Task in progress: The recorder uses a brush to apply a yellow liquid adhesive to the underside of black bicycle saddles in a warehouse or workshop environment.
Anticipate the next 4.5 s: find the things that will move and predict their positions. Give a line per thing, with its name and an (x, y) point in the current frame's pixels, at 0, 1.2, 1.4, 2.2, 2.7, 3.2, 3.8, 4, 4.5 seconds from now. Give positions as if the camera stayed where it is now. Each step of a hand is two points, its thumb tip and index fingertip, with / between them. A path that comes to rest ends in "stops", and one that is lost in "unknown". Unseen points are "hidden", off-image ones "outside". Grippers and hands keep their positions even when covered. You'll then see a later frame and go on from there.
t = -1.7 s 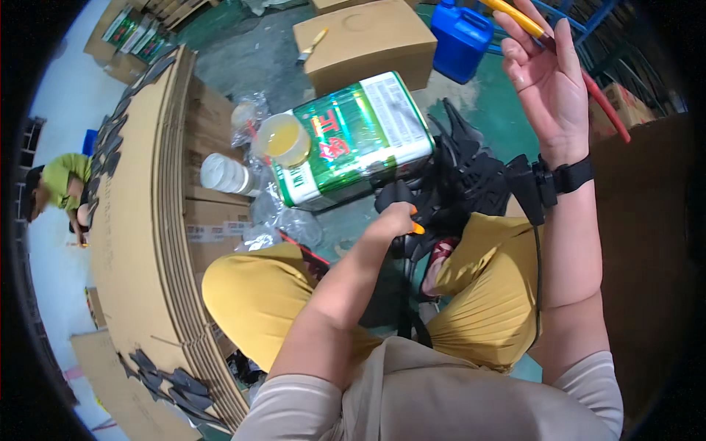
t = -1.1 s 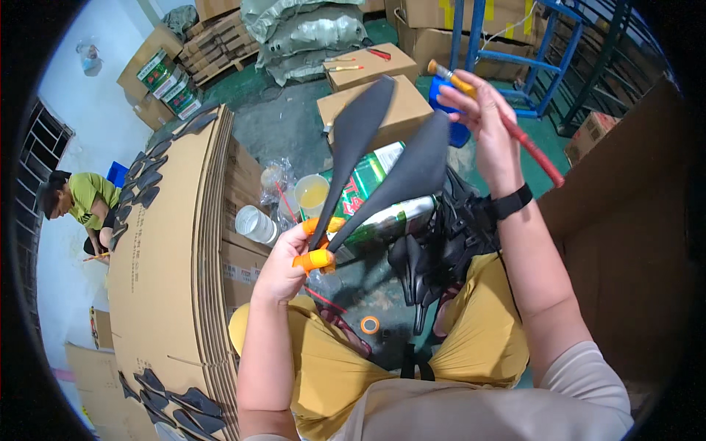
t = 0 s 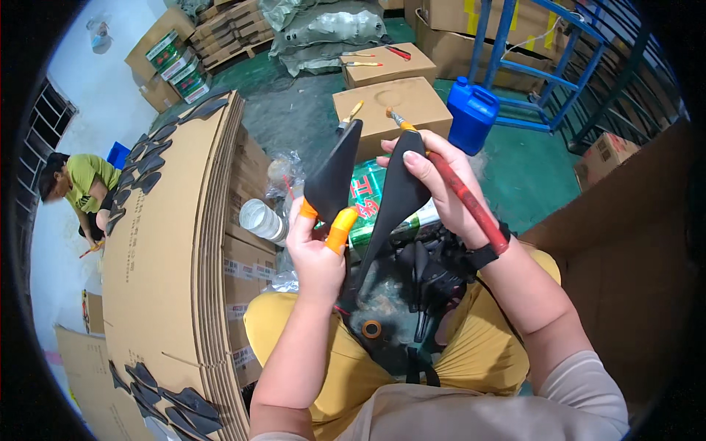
long brush with red and yellow handle: (446, 172) (448, 183) (441, 185) (394, 150) (408, 114) (350, 149) (341, 153) (354, 139) (377, 106)
pair of black saddle pieces: (370, 187) (393, 188) (395, 193) (359, 193) (289, 179) (276, 184) (274, 195) (278, 194) (293, 188)
left hand: (356, 214)/(337, 186) (376, 233)/(381, 204) (380, 236)/(388, 203) (363, 191)/(360, 173) (288, 177)/(276, 158) (270, 189)/(263, 174) (268, 200)/(265, 184) (271, 201)/(269, 185) (286, 195)/(283, 179)
right hand: (409, 154)/(395, 148) (414, 169)/(390, 144) (409, 162)/(388, 149) (370, 157)/(351, 139) (404, 94)/(373, 121) (331, 167)/(338, 168) (318, 175)/(329, 177) (333, 163)/(339, 165) (350, 110)/(345, 123)

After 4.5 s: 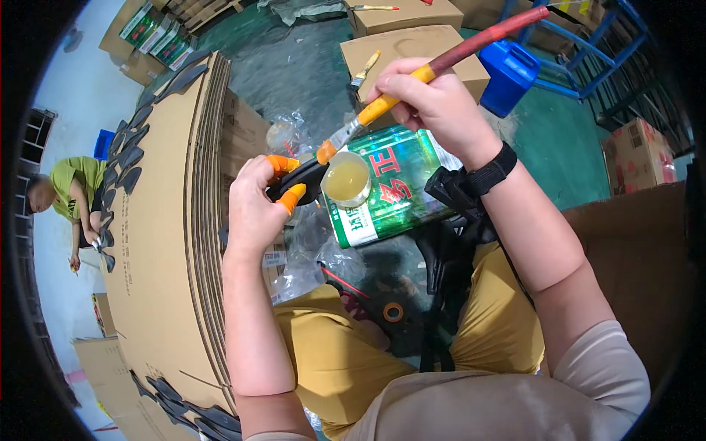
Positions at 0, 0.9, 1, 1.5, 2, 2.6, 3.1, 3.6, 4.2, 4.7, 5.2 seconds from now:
long brush with red and yellow handle: (430, 72) (438, 69) (437, 66) (438, 70) (443, 79) (434, 75) (440, 75) (389, 107) (434, 76) (442, 89) (427, 93)
pair of black saddle pieces: (302, 181) (293, 189) (287, 187) (297, 188) (297, 188) (291, 193) (283, 195) (269, 183) (279, 178) stops
left hand: (295, 191)/(289, 170) (290, 190)/(280, 166) (280, 187)/(270, 162) (284, 190)/(276, 157) (281, 183)/(270, 148) (268, 179)/(263, 153) (253, 178)/(257, 153) (221, 165)/(234, 150) (236, 160)/(250, 143) (243, 160)/(257, 139) (239, 158)/(257, 136)
right hand: (388, 76)/(379, 94) (396, 72)/(386, 89) (399, 63)/(387, 82) (391, 59)/(371, 85) (389, 71)/(376, 95) (390, 78)/(385, 101) (392, 77)/(384, 99) (356, 130)/(364, 137) (387, 71)/(377, 93) (380, 84)/(370, 107) (370, 94)/(365, 120)

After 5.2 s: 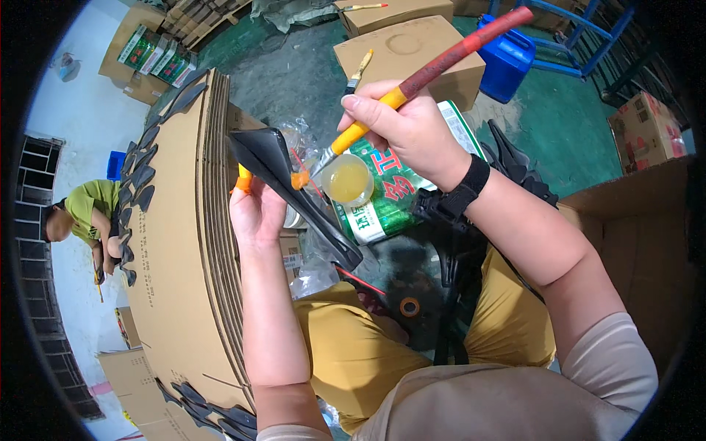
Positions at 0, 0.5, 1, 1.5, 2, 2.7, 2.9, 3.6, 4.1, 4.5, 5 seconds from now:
long brush with red and yellow handle: (406, 92) (394, 104) (407, 94) (429, 92) (419, 89) (407, 86) (435, 66) (449, 75) (438, 77) (419, 78) (438, 75)
pair of black saddle pieces: (287, 185) (261, 184) (231, 168) (230, 163) (227, 167) (229, 147) (242, 146) (269, 142) (256, 141) (254, 141) (245, 147)
left hand: (242, 170)/(257, 148) (221, 168)/(227, 148) (191, 176)/(194, 165) (197, 181)/(201, 169) (194, 183)/(197, 173) (210, 181)/(190, 160) (234, 176)/(207, 155) (265, 165)/(236, 144) (233, 180)/(216, 162) (224, 187)/(219, 167) (204, 193)/(212, 173)
right hand: (349, 100)/(349, 125) (363, 110)/(367, 139) (378, 89)/(373, 115) (388, 95)/(377, 108) (378, 97)/(371, 111) (374, 110)/(373, 118) (395, 69)/(389, 89) (392, 71)/(380, 93) (390, 71)/(379, 92) (392, 60)/(375, 82) (403, 66)/(390, 83)

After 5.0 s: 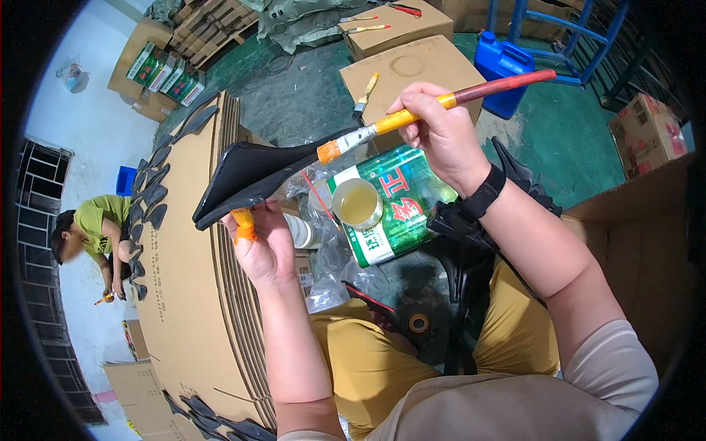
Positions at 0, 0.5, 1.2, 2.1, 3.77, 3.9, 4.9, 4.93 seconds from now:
long brush with red and yellow handle: (439, 104) (438, 108) (447, 107) (470, 139) (335, 203) (334, 201) (343, 202) (343, 203)
pair of black saddle pieces: (259, 173) (256, 171) (248, 178) (236, 195) (297, 179) (297, 178) (308, 190) (307, 192)
left hand: (220, 216)/(228, 197) (220, 216)/(227, 195) (219, 217)/(222, 203) (205, 233)/(209, 221) (301, 185)/(276, 183) (298, 189)/(278, 183) (263, 218)/(216, 200) (266, 220)/(218, 199)
right hand: (407, 96)/(395, 112) (405, 101)/(395, 116) (410, 97)/(403, 111) (395, 137)/(389, 143) (320, 210)/(323, 180) (315, 218)/(321, 181) (324, 196)/(335, 161) (323, 199)/(333, 164)

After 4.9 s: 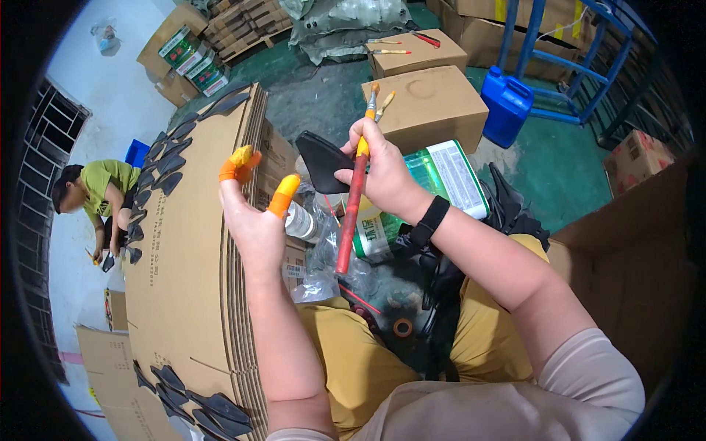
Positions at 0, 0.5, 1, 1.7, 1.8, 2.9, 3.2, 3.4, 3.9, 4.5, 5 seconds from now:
long brush with red and yellow handle: (357, 179) (383, 163) (385, 141) (424, 95) (425, 95) (440, 98) (453, 89) (435, 91) (450, 97) (453, 133) (448, 117)
pair of black saddle pieces: (329, 164) (302, 187) (274, 175) (313, 170) (318, 169) (321, 167) (318, 168) (318, 170) (318, 167) (309, 170) (308, 173)
left hand: (292, 179)/(255, 154) (287, 200)/(269, 178) (256, 196)/(240, 182) (305, 187)/(291, 171) (308, 187)/(295, 169) (305, 183)/(287, 166) (295, 186)/(279, 169) (306, 184)/(288, 167) (302, 180)/(284, 159) (278, 177)/(271, 161) (272, 184)/(268, 163)
right hand: (340, 175)/(355, 143) (346, 155)/(357, 135) (363, 164)/(371, 164) (396, 105)/(392, 116) (398, 100)/(394, 112) (410, 101)/(408, 113) (421, 92)/(418, 102) (401, 91)/(395, 105) (411, 105)/(409, 116) (393, 136)/(393, 139) (393, 125)/(391, 134)

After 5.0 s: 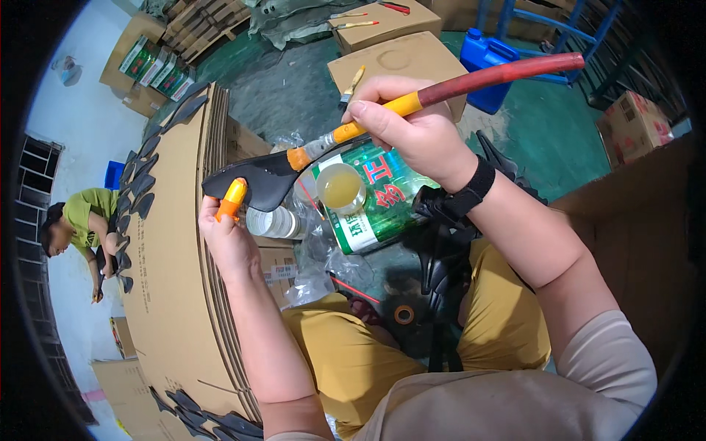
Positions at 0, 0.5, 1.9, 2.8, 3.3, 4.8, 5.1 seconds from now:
long brush with red and yellow handle: (428, 96) (480, 63) (462, 62) (489, 64) (498, 71) (349, 129) (395, 71)
pair of black saddle pieces: (274, 178) (260, 183) (285, 200) (263, 193) (256, 188) (249, 205) (262, 208)
left hand: (235, 197)/(228, 174) (211, 217)/(197, 199) (229, 231)/(211, 217) (194, 243)/(177, 219) (200, 236)/(185, 218) (233, 242)/(218, 236) (248, 244)/(241, 242)
right hand: (357, 114)/(357, 125) (443, 60)/(437, 78) (443, 52)/(433, 71) (465, 54)/(455, 70) (466, 58)/(455, 76) (338, 163)/(340, 160) (363, 89)/(363, 104)

